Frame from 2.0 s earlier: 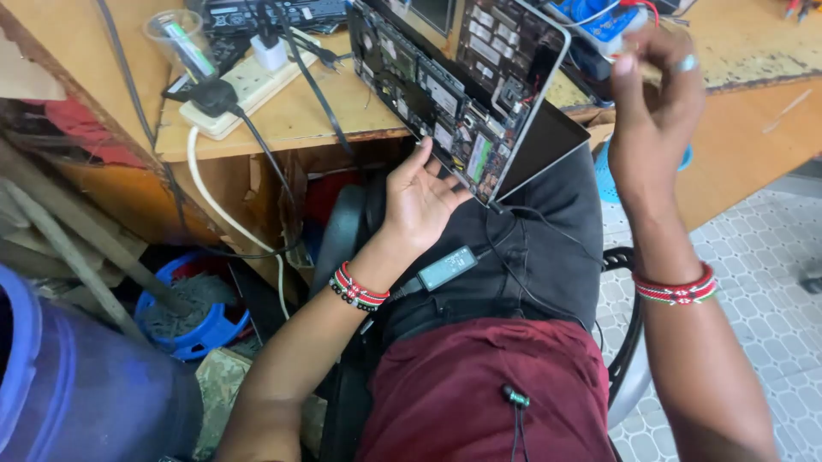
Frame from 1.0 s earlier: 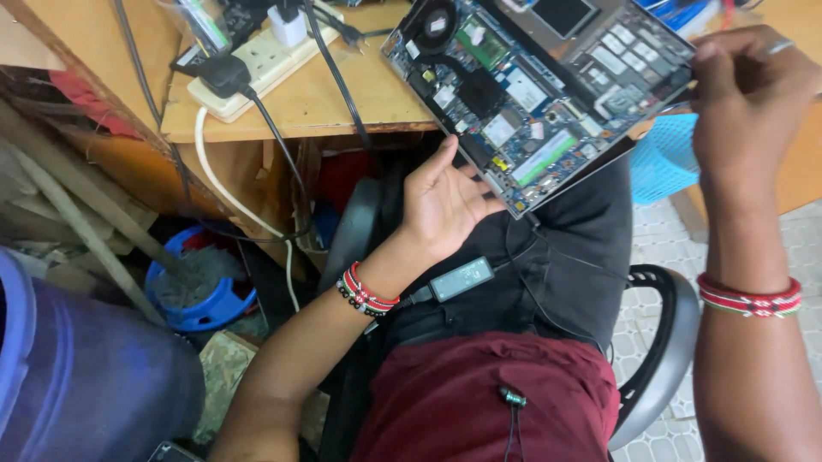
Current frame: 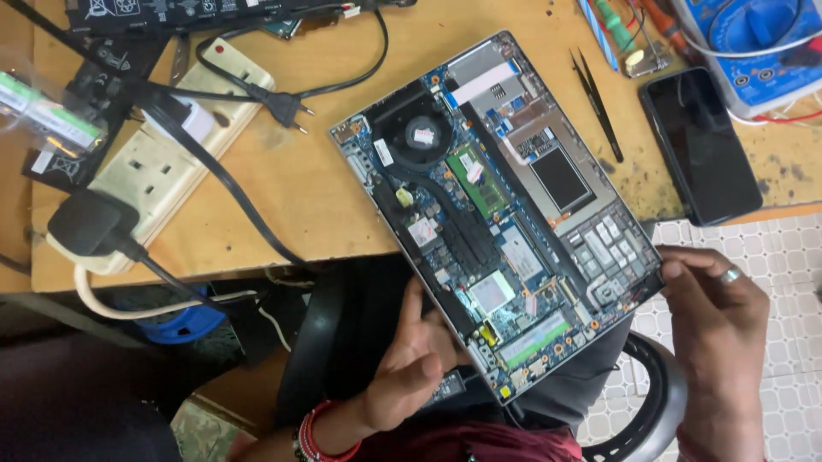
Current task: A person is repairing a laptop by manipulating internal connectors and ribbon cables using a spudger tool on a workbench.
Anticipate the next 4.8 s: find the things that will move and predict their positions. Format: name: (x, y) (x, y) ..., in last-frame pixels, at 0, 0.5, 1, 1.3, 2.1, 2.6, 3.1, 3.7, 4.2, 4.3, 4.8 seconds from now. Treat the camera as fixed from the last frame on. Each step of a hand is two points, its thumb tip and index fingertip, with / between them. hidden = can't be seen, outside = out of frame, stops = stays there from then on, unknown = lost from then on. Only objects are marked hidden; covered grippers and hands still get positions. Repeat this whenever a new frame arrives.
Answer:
black tweezers: (597, 108) (597, 108) (600, 100) (614, 87) (512, 2) (451, 48) stops
left hand: (436, 355)/(428, 265) (419, 317)/(444, 261) (359, 306)/(383, 307) (328, 310)/(319, 301) (331, 166)/(301, 99) (343, 161)/(324, 108) (348, 168)/(322, 119) stops
right hand: (667, 269)/(664, 253) (696, 252)/(701, 240) (621, 114)/(621, 91) (631, 106)/(623, 78) (472, 21)/(469, 16) (420, 77)/(425, 61) (417, 76)/(423, 65) (411, 70)/(421, 62) (409, 75)/(423, 60) stops

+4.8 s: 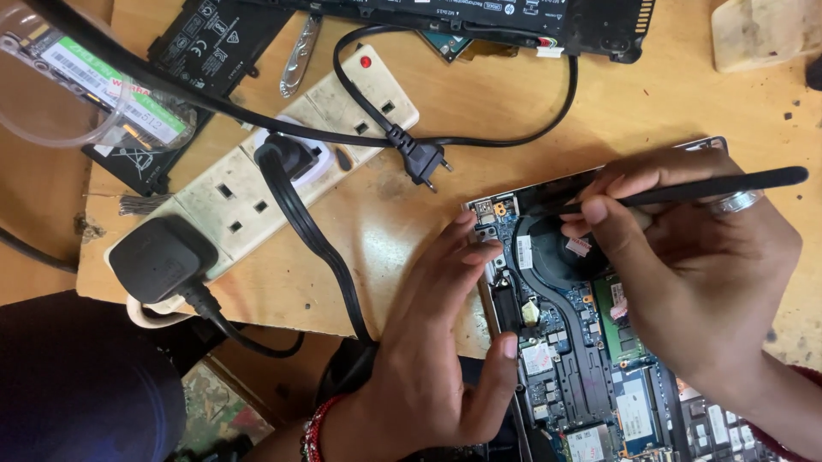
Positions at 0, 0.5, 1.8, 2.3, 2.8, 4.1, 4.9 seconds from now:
black tweezers: (665, 194) (668, 190) (659, 187) (656, 185) (650, 188) (640, 171) (645, 170)
left hand: (504, 335)/(484, 256) (504, 333)/(485, 254) (504, 330)/(484, 253) (495, 308)/(506, 233) (509, 309)/(506, 230) (502, 313)/(488, 244) (490, 318)/(482, 237)
right hand: (585, 202)/(615, 192) (587, 197)/(614, 189) (578, 195)/(609, 189) (578, 193)/(604, 189) (569, 199)/(600, 190) (577, 176)/(599, 173) (586, 176)/(605, 171)

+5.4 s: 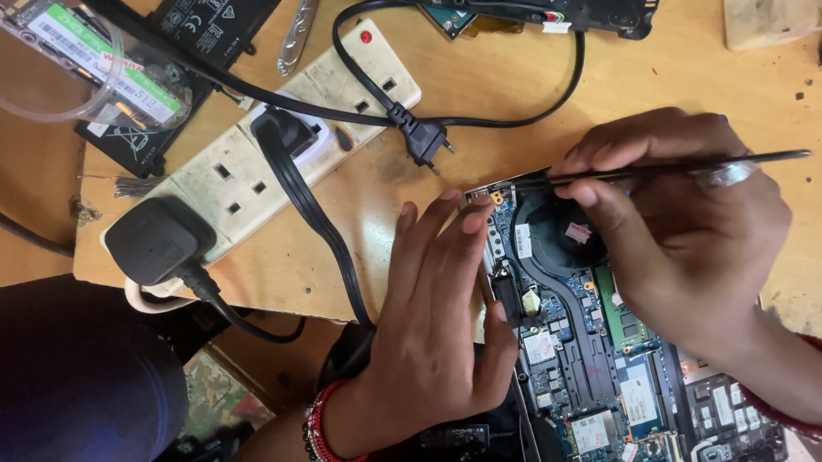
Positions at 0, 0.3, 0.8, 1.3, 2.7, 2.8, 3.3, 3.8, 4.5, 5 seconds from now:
open silver laptop with exposed motherboard: (625, 350) (625, 350) (625, 350) (625, 350) (625, 350) (625, 350) (625, 350) (618, 331) (635, 349) (660, 342)
black tweezers: (661, 168) (650, 168) (647, 168) (646, 120) (768, 101) outside outside outside outside outside
left hand: (491, 310)/(480, 221) (490, 311)/(481, 220) (489, 310)/(479, 222) (491, 311)/(479, 222) (505, 303)/(504, 205) (498, 310)/(505, 215) (505, 459)/(475, 379) outside/(494, 416) outside/(527, 434) outside/(524, 423)
right hand: (575, 187)/(613, 159) (569, 186)/(602, 164) (566, 183)/(597, 165) (566, 149)/(600, 131) (656, 134)/(667, 126) (771, 134)/(741, 146) (807, 318)/(819, 316) (775, 321)/(768, 291) (773, 311)/(768, 295) (808, 287)/(797, 318)

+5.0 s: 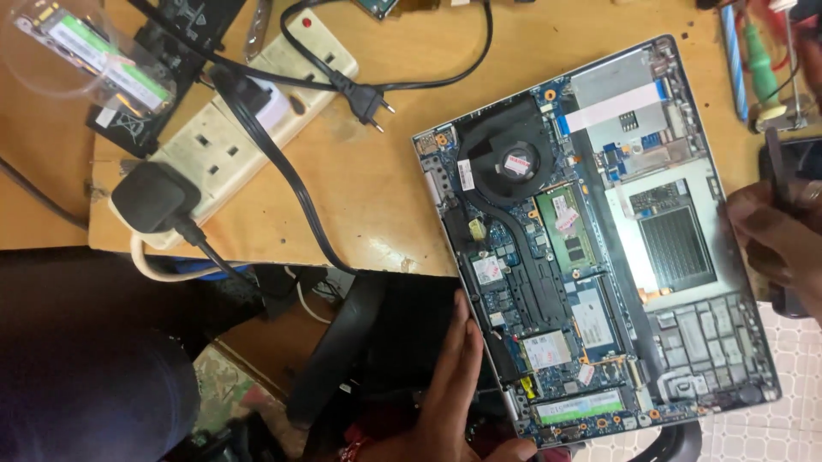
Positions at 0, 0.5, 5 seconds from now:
open silver laptop with exposed motherboard: (595, 254) (607, 252) (630, 248)
left hand: (530, 423)/(477, 323) (591, 434)/(588, 351) (425, 119)/(433, 119)
right hand: (731, 204)/(729, 235) (730, 199)/(735, 215) unknown

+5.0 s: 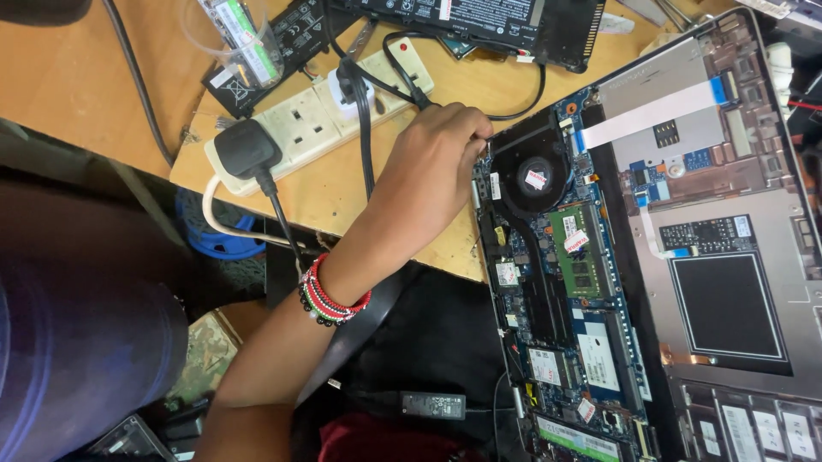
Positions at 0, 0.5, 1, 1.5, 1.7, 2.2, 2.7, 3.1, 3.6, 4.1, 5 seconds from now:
black tweezers: hidden hidden (561, 108) (469, 97) (462, 105) (459, 106) (460, 116) (468, 127) stops
left hand: (478, 142)/(486, 143) (474, 146)/(477, 144) (436, 162)/(468, 152) (440, 162)/(473, 146) (446, 161)/(476, 149) (447, 160)/(470, 152) (445, 161)/(471, 154) (443, 164)/(468, 160) (445, 161)/(465, 149) stops

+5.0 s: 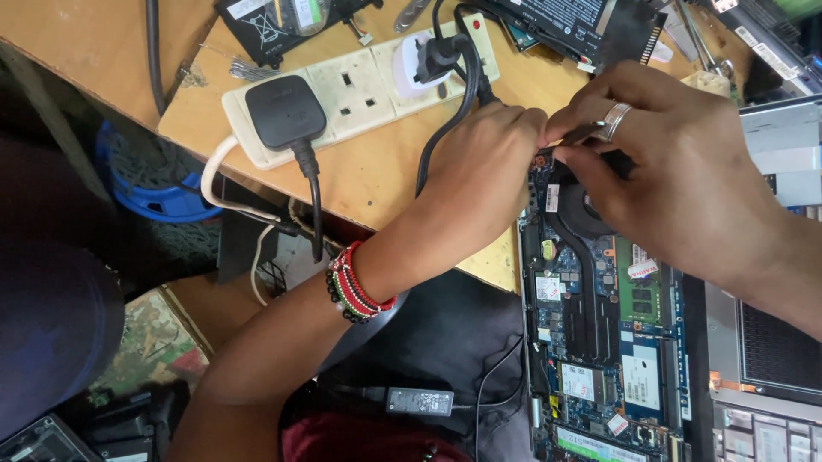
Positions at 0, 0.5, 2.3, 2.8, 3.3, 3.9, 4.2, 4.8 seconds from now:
open silver laptop with exposed motherboard: (688, 314) (688, 314) (681, 303) (593, 288) (540, 267) (529, 258) (525, 257) (516, 254)
black tweezers: (575, 135) (593, 121) hidden outside outside outside outside outside
left hand: (500, 158)/(530, 148) (495, 161)/(538, 145) (542, 151)/(548, 146) (539, 158)/(549, 151) (511, 151)/(521, 136) (510, 153)/(515, 137) (506, 150)/(516, 136) (498, 148)/(508, 136)
right hand: (567, 141)/(553, 133) (572, 135)/(576, 131) unknown

